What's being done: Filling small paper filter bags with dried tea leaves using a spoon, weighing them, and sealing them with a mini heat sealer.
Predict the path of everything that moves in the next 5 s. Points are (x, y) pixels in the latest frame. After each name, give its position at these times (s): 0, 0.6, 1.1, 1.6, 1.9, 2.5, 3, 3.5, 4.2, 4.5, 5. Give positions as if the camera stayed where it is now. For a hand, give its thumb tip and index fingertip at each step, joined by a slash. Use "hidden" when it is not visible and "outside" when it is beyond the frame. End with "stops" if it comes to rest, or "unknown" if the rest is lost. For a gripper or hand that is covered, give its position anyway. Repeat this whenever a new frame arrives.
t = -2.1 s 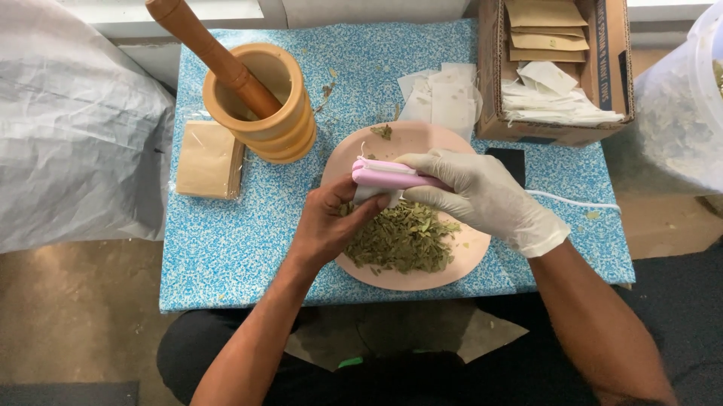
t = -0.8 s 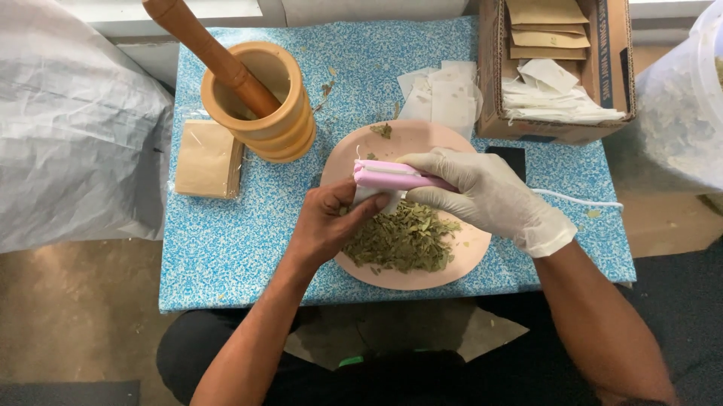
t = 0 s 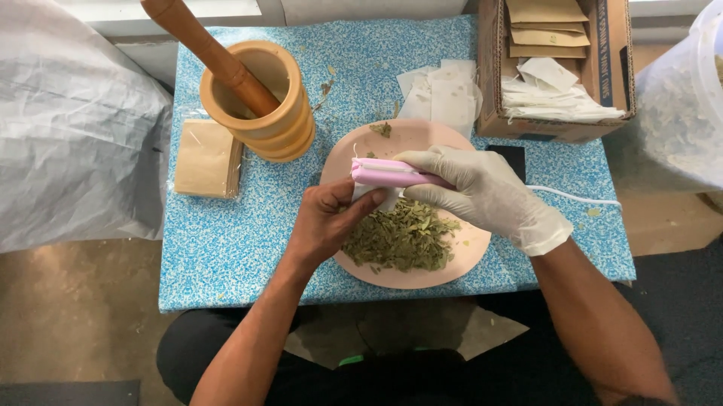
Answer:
left hand: (387, 196)/(368, 223) (383, 195)/(350, 227) (382, 195)/(354, 226) (382, 193)/(361, 225) (383, 194)/(357, 226) (382, 192)/(344, 227) (384, 189)/(352, 226) (385, 189)/(347, 224) (387, 191)/(343, 226) stops

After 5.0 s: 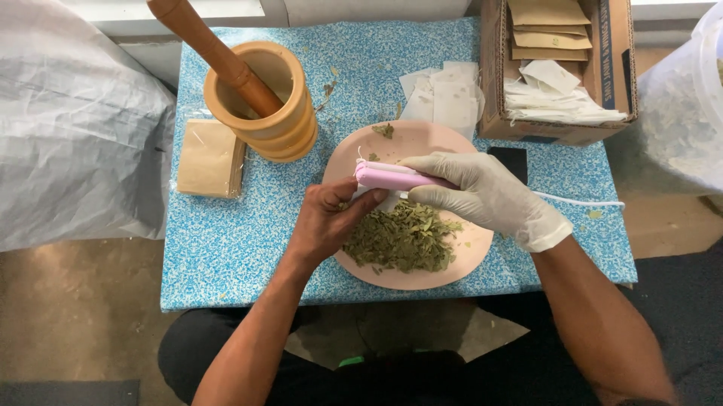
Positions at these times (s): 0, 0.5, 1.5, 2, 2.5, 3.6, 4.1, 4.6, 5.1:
left hand: (391, 194)/(346, 228) (392, 195)/(363, 226) (391, 194)/(390, 203) (391, 195)/(389, 206) (391, 196)/(395, 196) (387, 196)/(392, 197) (389, 195)/(382, 214) (389, 196)/(377, 218) (390, 196)/(358, 227)

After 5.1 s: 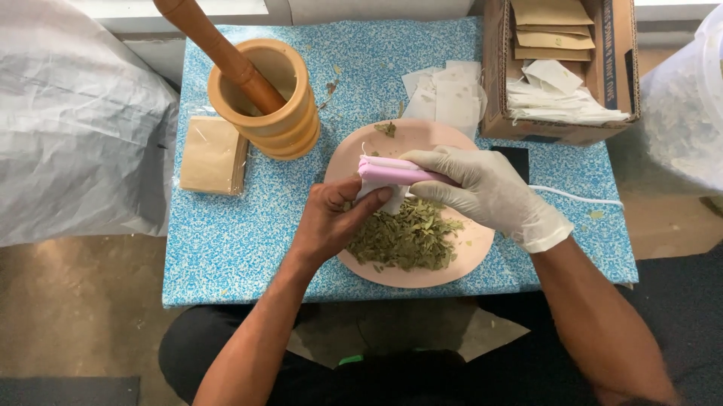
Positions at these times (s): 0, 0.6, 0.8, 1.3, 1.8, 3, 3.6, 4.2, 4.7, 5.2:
pink mini heat sealer: (411, 174) (412, 176) (415, 177) (461, 162) (581, 158) (579, 190) (586, 204) stops
filled white tea bag: (383, 192) (384, 194) (385, 195) (381, 178) (383, 179) (380, 179) (399, 194) (401, 193) (399, 196) (412, 192)
left hand: (392, 194)/(360, 224) (398, 197)/(353, 228) (399, 198)/(352, 229) (384, 192)/(391, 190) (386, 193)/(388, 199) (384, 194)/(390, 185) (397, 207)/(402, 214) (398, 212)/(404, 214) (398, 210)/(408, 204) (405, 211)/(408, 197)
right hand: (411, 191)/(404, 155) (413, 193)/(404, 156) (415, 195)/(404, 157) (461, 182)/(444, 131) (568, 177)/(586, 136) (561, 209)/(595, 170) (539, 170)/(528, 114) (409, 212)/(375, 157) (394, 205)/(374, 187) (426, 183)/(411, 179)

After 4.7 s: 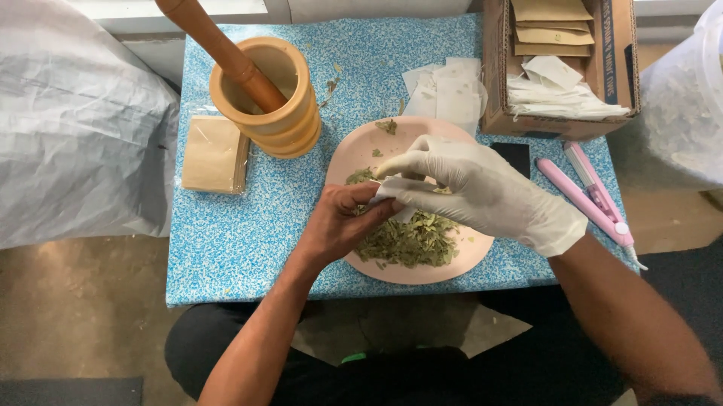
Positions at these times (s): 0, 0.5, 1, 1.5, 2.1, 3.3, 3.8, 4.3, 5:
filled white tea bag: (401, 192) (414, 187) (615, 38) hidden hidden hidden hidden hidden hidden
empty white paper filter bag: hidden hidden hidden hidden hidden (467, 59) (399, 186) (390, 171) (404, 172)
left hand: (400, 206)/(410, 199) (406, 207)/(409, 192) (394, 190)/(405, 182) (387, 186)/(399, 180) (385, 186)/(395, 177) (372, 176)/(379, 160) (400, 203)/(388, 152) (374, 188)/(387, 147) (392, 198)/(391, 140)
right hand: (396, 200)/(375, 182) (428, 178)/(413, 174) (601, 20)/(608, 37) (565, 88)/(571, 95) (481, 95)/(476, 83) (484, 36)/(482, 46) (403, 169)/(407, 175) (430, 155)/(407, 143) (412, 183)/(415, 181)

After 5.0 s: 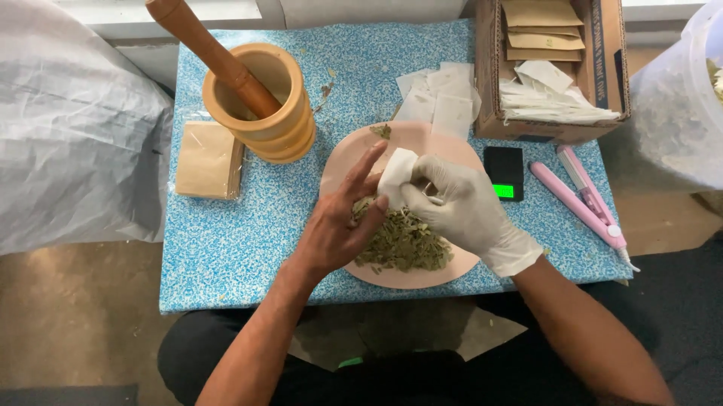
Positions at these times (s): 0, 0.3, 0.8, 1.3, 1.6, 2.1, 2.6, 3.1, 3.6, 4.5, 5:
empty white paper filter bag: (396, 177) (411, 200) (382, 180) (390, 201) (384, 206) (409, 197) (517, 153) (540, 145) (548, 142) (451, 166) (385, 184)
left hand: (384, 203)/(383, 145) (395, 224)/(415, 185) (376, 188)/(385, 175) (395, 216)/(406, 181) (387, 228)/(400, 183) (400, 230)/(401, 158) (382, 202)/(386, 160) (376, 198)/(384, 161) (376, 199)/(384, 165) (395, 205)/(389, 161) (376, 190)/(374, 183)
right hand: (405, 188)/(408, 186) (417, 194)/(419, 205) (414, 189)/(403, 156) (408, 194)/(401, 186) (405, 211)/(396, 196) (443, 190)/(436, 185) (542, 153)/(546, 157) (561, 145)/(565, 142) (574, 127)/(577, 136) (474, 161)/(466, 146) (503, 144)/(492, 133)

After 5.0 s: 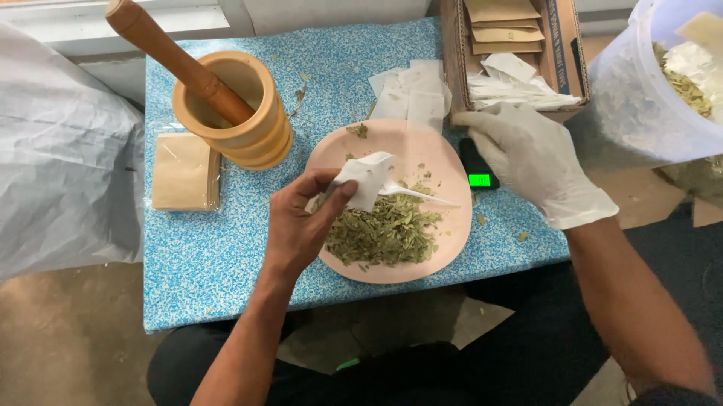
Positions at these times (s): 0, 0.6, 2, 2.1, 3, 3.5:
left hand: (354, 187)/(351, 180) (341, 178)/(343, 179) (353, 194)/(341, 158) (359, 201)/(355, 165) (355, 199)/(349, 160) (354, 196)/(346, 158)
right hand: (473, 134)/(462, 124) (499, 150)/(480, 159) (515, 142)/(493, 130) (507, 141)/(482, 131) (512, 155)/(506, 151) (526, 172)/(499, 174)

